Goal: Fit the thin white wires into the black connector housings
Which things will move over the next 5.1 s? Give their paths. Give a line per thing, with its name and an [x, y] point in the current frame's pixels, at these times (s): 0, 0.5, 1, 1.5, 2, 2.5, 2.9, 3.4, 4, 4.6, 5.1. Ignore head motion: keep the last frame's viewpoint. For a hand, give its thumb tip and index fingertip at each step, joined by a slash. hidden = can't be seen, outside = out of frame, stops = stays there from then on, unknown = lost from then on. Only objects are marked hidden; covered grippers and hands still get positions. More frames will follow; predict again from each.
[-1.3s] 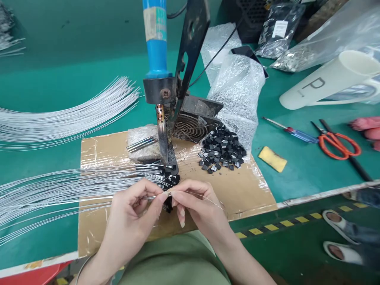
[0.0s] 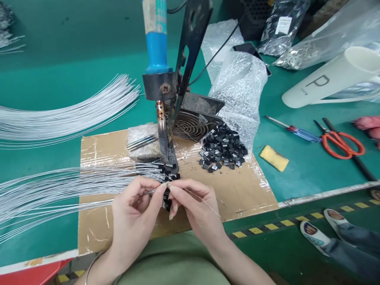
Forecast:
thin silver solder wire: [204, 200] [205, 200] [208, 196] [207, 198] [207, 196] [204, 201] [256, 200] [258, 196] [232, 194] [214, 199] [205, 198]
small black connector housing: hidden hidden hidden hidden hidden hidden [215, 167] [216, 168] [199, 174] [181, 183] [170, 182]
right hand: [171, 189]/[168, 190] [172, 189]/[170, 190] [174, 190]/[173, 195] [175, 188]/[172, 192] [175, 187]/[174, 193] [178, 186]/[170, 186] [219, 168]/[218, 165] [220, 171]/[220, 167] [201, 172]/[196, 172] [182, 180]/[179, 179] [174, 180]/[168, 180]

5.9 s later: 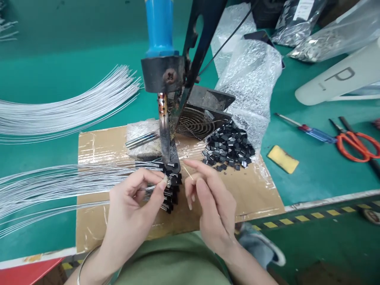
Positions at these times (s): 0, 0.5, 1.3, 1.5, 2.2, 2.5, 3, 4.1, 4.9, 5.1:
thin silver solder wire: [197, 184] [201, 200] [204, 194] [204, 194] [205, 196] [204, 196] [202, 196] [204, 198] stops
pair of thin white wires: [82, 205] [80, 203] [80, 201] [80, 201] [78, 201] [78, 202] [78, 202] [76, 203] stops
small black connector housing: [169, 181] [165, 176] [167, 166] stops
left hand: [165, 183]/[166, 190] [163, 176]/[163, 183] [159, 167]/[160, 174] [160, 168]/[161, 173] [160, 168]/[161, 173] [159, 168]/[161, 174] stops
right hand: [197, 181]/[183, 163] [187, 186]/[191, 197] [181, 177]/[187, 190] [181, 177]/[187, 190] [181, 178]/[188, 191] [180, 177]/[187, 189] [179, 178]/[185, 189] [179, 178]/[183, 189] [178, 178]/[183, 188] [178, 178]/[182, 187]

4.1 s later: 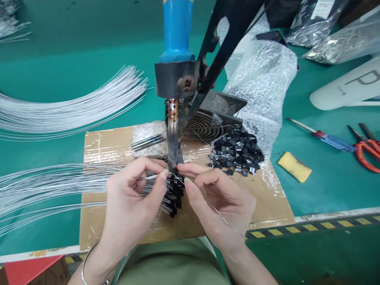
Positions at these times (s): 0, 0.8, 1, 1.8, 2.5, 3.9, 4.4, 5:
thin silver solder wire: [211, 206] [210, 207] [211, 207] [210, 206] [209, 206] [264, 173] [263, 174] [269, 187]
pair of thin white wires: hidden hidden hidden hidden hidden hidden [64, 131] [28, 166]
left hand: [165, 172]/[167, 179] [164, 174]/[165, 180] [164, 174]/[166, 180] [165, 174]/[166, 181] [165, 174]/[167, 182] [109, 138]/[111, 136] [99, 116]/[101, 118] [94, 175]/[91, 182]
right hand: [185, 183]/[189, 195] [184, 183]/[189, 193] [184, 183]/[188, 192] [183, 185]/[186, 193] [183, 183]/[185, 190] [300, 167]/[251, 163] [292, 166]/[246, 165] [262, 174]/[237, 182]

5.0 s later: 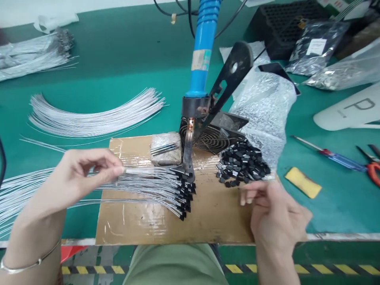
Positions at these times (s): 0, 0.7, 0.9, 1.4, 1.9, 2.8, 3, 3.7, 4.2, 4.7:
thin silver solder wire: [274, 195] [223, 208] [224, 208] [218, 213] [222, 203] [225, 205] [228, 203] [224, 204] [226, 199] [225, 206]
pair of thin white wires: [83, 157] [109, 176] [109, 176] [111, 175] [116, 195] [118, 194] [117, 195] [118, 193] [117, 188] [117, 188]
left hand: [123, 169]/[120, 175] [149, 192]/[143, 203] [149, 191]/[143, 203] [181, 203]/[184, 208] [184, 192]/[182, 201] [185, 191]/[185, 202] [184, 195]/[184, 205] [182, 191]/[184, 199] [183, 189]/[185, 198] [181, 188]/[181, 195]
right hand: [268, 182]/[245, 189] [191, 200]/[196, 211] [194, 200]/[197, 211] [190, 201]/[187, 212] [202, 189]/[190, 189] [193, 194]/[189, 195] [194, 194]/[192, 199] [196, 190]/[192, 192] [209, 184]/[191, 183] [192, 192]/[188, 191]

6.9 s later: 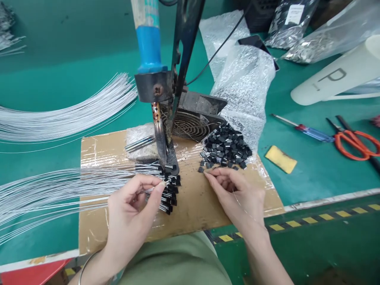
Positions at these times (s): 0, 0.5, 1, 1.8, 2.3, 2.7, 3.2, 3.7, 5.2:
thin silver solder wire: [240, 204] [227, 195] [211, 203] [206, 194] [218, 212] [207, 195] [206, 204] [203, 198] [203, 197]
small black connector housing: [206, 172] [191, 177] [168, 185] [168, 182] [164, 177] [164, 176] [164, 175] [163, 169] [163, 168]
left hand: [161, 185]/[161, 188] [161, 183]/[162, 188] [164, 188]/[165, 195] [166, 183]/[165, 189] [163, 177]/[162, 184] [163, 178]/[163, 184] [164, 176]/[163, 181] [160, 172]/[159, 177] [158, 171]/[159, 174]
right hand: [208, 173]/[209, 175] [193, 181]/[192, 176] [172, 183]/[169, 183] [191, 180]/[173, 169] [199, 179]/[200, 200] [203, 180]/[187, 196] [185, 180]/[190, 193] [181, 182]/[189, 194] [180, 179]/[187, 193]

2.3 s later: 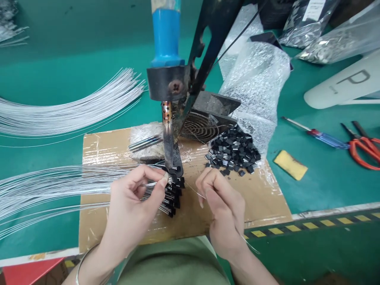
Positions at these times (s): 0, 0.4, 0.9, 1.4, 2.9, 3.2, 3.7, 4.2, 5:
thin silver solder wire: [226, 219] [215, 201] [214, 210] [211, 203] stops
small black connector housing: [170, 180] [170, 179] [170, 177] [170, 171] stops
left hand: [168, 179]/[166, 186] [167, 179]/[167, 186] [169, 177]/[168, 183] [165, 174]/[164, 179] stops
right hand: [205, 183]/[206, 205] [212, 185]/[193, 201] [191, 184]/[196, 198] [186, 185]/[195, 198] [187, 182]/[194, 198] stops

